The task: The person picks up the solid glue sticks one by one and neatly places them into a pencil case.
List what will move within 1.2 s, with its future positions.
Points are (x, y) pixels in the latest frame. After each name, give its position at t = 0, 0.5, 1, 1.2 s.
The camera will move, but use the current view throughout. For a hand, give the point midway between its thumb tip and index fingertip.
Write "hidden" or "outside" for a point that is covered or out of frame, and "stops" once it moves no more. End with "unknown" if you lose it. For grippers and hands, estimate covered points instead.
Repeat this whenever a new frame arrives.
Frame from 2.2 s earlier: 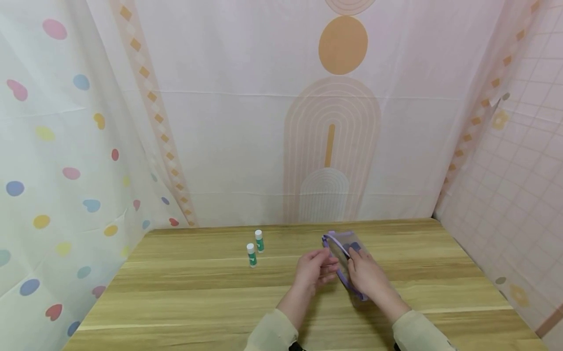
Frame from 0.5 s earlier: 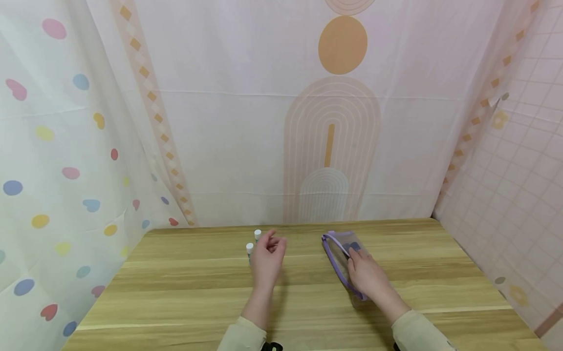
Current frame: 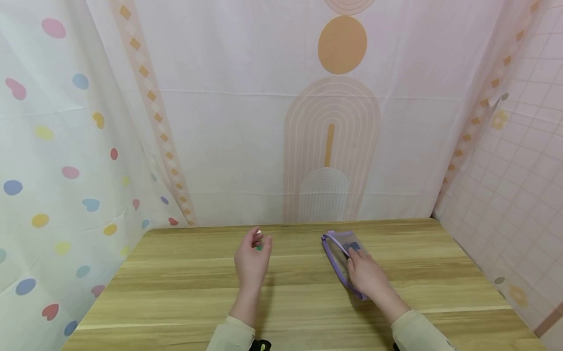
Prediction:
left hand: (252, 232) (244, 232) (239, 237) (238, 238)

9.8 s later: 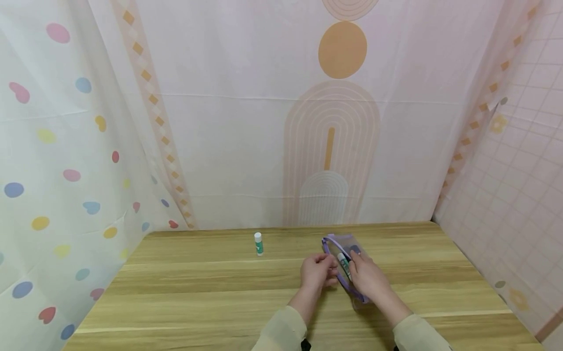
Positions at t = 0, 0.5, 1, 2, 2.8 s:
left hand: (319, 255) (315, 252) (307, 246) (287, 239) (266, 237)

